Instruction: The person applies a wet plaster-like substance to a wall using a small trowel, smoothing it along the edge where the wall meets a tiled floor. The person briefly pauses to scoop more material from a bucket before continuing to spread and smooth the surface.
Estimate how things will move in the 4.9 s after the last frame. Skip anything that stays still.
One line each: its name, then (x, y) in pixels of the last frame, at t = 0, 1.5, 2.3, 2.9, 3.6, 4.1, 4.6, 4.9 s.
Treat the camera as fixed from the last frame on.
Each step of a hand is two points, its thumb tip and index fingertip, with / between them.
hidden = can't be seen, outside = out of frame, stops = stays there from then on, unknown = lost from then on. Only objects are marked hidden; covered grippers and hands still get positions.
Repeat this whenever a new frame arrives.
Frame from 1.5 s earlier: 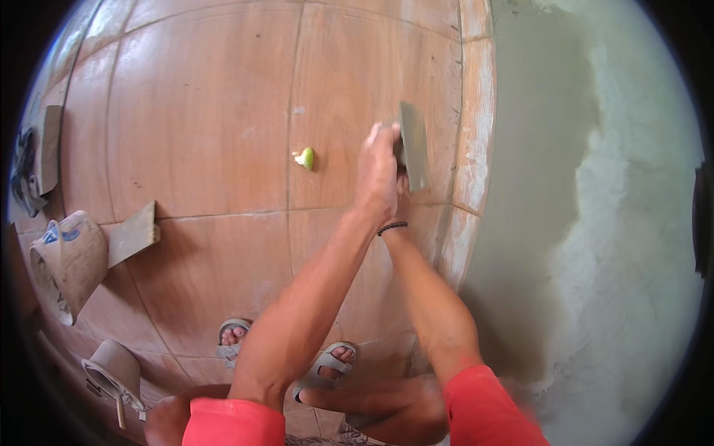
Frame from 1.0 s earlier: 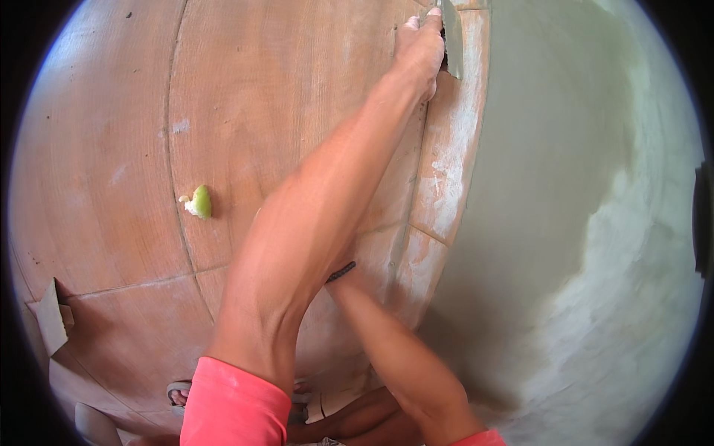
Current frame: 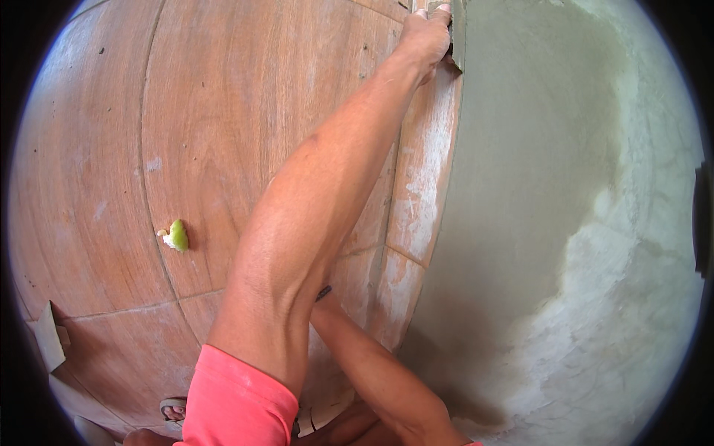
small metal plastering trowel: (455, 40) (435, 180) (507, 187) (562, 261) (471, 61) (520, 54) (561, 153) (588, 218)
left hand: (446, 6)/(450, 14) (439, 171)/(429, 161) (518, 201)/(488, 171) (552, 244)/(536, 203) (470, 60)/(432, 52) (520, 61)/(486, 42) (567, 158)/(548, 122) (576, 192)/(564, 147)
right hand: (272, 245)/(281, 216) (274, 236)/(288, 194) (271, 236)/(287, 194) (274, 234)/(291, 194) (261, 240)/(277, 197) (260, 243)/(272, 200) (281, 235)/(299, 193) (277, 238)/(295, 198)

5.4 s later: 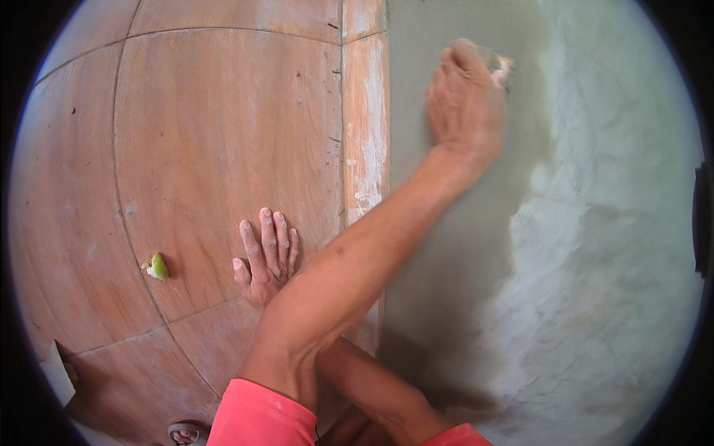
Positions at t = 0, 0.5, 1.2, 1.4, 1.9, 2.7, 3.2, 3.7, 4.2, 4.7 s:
small metal plastering trowel: (496, 69) (528, 210) (458, 45) (488, 105) (478, 33) (579, 176) (514, 42) (578, 92) (387, 56) (428, 117)
left hand: (509, 99)/(473, 62) (519, 228)/(510, 190) (462, 57)/(425, 43) (482, 85)/(449, 67) (491, 54)/(457, 33) (565, 154)/(548, 110) (525, 66)/(495, 40) (563, 110)/(545, 70) (390, 46)/(360, 44) (447, 117)/(415, 98)
right hand: (240, 261)/(247, 221) (250, 257)/(262, 218) (241, 264)/(247, 226) (253, 256)/(262, 220) (244, 261)/(254, 221) (254, 257)/(267, 219) (245, 258)/(252, 221) (246, 259)/(255, 219) (241, 260)/(252, 222) (252, 258)/(263, 219)

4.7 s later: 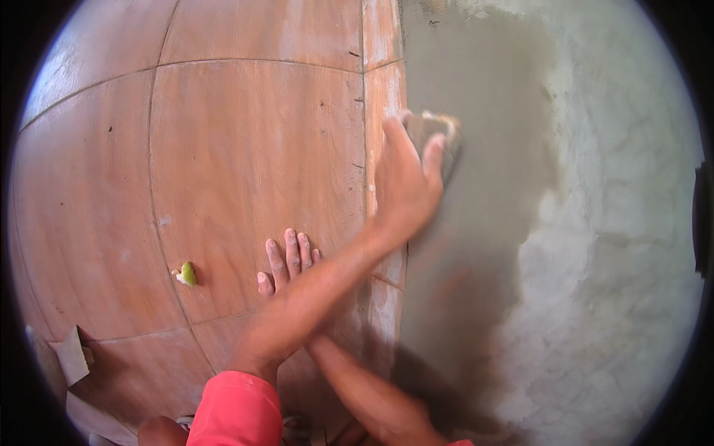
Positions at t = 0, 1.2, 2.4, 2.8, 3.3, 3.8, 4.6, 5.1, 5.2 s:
small metal plastering trowel: (435, 139) (567, 190) (490, 94) (533, 113) (537, 146) (488, 94) (533, 128) (516, 73) (562, 155)
left hand: (454, 138)/(422, 120) (548, 175)/(528, 131) (500, 119)/(487, 93) (529, 143)/(525, 115) (517, 130)/(487, 100) (481, 86)/(452, 60) (536, 121)/(513, 85) (517, 97)/(492, 62) (557, 178)/(547, 132)

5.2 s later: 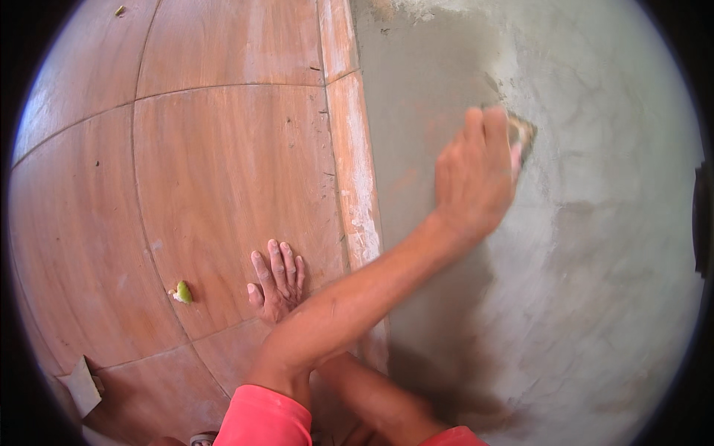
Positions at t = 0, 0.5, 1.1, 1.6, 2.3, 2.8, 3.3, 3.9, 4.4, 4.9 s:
small metal plastering trowel: (519, 137) (487, 269) (427, 186) (486, 265) (478, 269) (402, 153) (434, 105) (400, 126) (383, 62) (374, 48)
left hand: (516, 160)/(501, 119) (476, 270)/(469, 243) (439, 208)/(417, 184) (463, 272)/(464, 248) (469, 276)/(462, 247) (405, 164)/(382, 145) (443, 127)/(416, 107) (412, 124)/(387, 110) (393, 66)/(369, 58) (390, 51)/(367, 42)

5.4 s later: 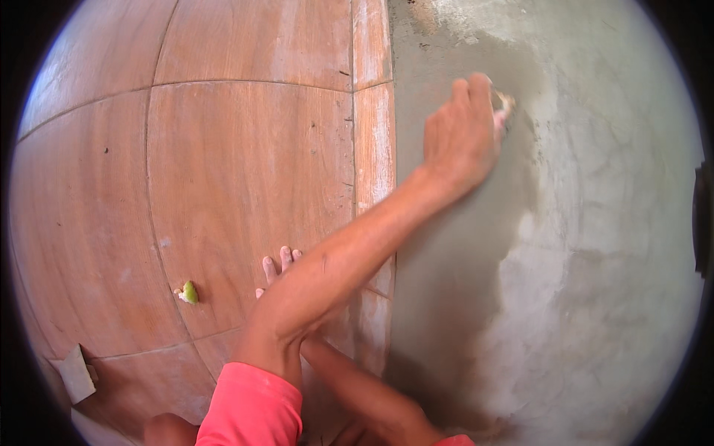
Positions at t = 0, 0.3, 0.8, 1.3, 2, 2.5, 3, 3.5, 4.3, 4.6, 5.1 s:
small metal plastering trowel: (501, 108) (467, 96) (541, 236) (376, 208) (399, 174) (406, 197) (407, 232) (420, 199) (513, 310) (393, 187) (445, 193)
left hand: (503, 126)/(482, 98) (480, 120)/(461, 94) (522, 256)/(528, 228) (381, 195)/(376, 183) (386, 139)/(397, 149) (399, 163)/(405, 172) (401, 207)/(402, 212) (420, 194)/(408, 185) (505, 311)/(498, 280) (411, 192)/(375, 172) (447, 200)/(423, 181)
right hand: (264, 293)/(273, 261) (265, 290)/(273, 258) (263, 285)/(272, 251) (270, 278)/(280, 249) (284, 310)/(297, 281) (282, 308)/(294, 284) (287, 304)/(301, 279) (285, 307)/(297, 280) stops

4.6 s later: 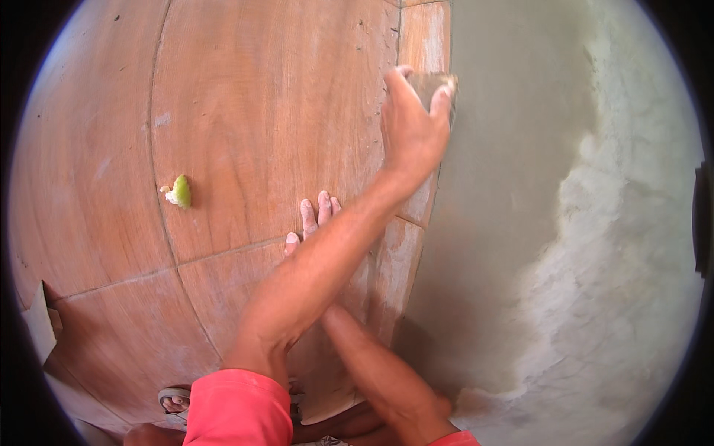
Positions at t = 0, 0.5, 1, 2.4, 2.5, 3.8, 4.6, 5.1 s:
small metal plastering trowel: (433, 91) (483, 111) (462, 98) (486, 292) (484, 277) (476, 160) (480, 132) (501, 65)
left hand: (454, 98)/(413, 76) (484, 118)/(460, 96) (474, 115)/(448, 84) (479, 300)/(492, 277) (478, 282)/(486, 255) (489, 172)/(475, 147) (492, 145)/(474, 120) (512, 84)/(490, 62)

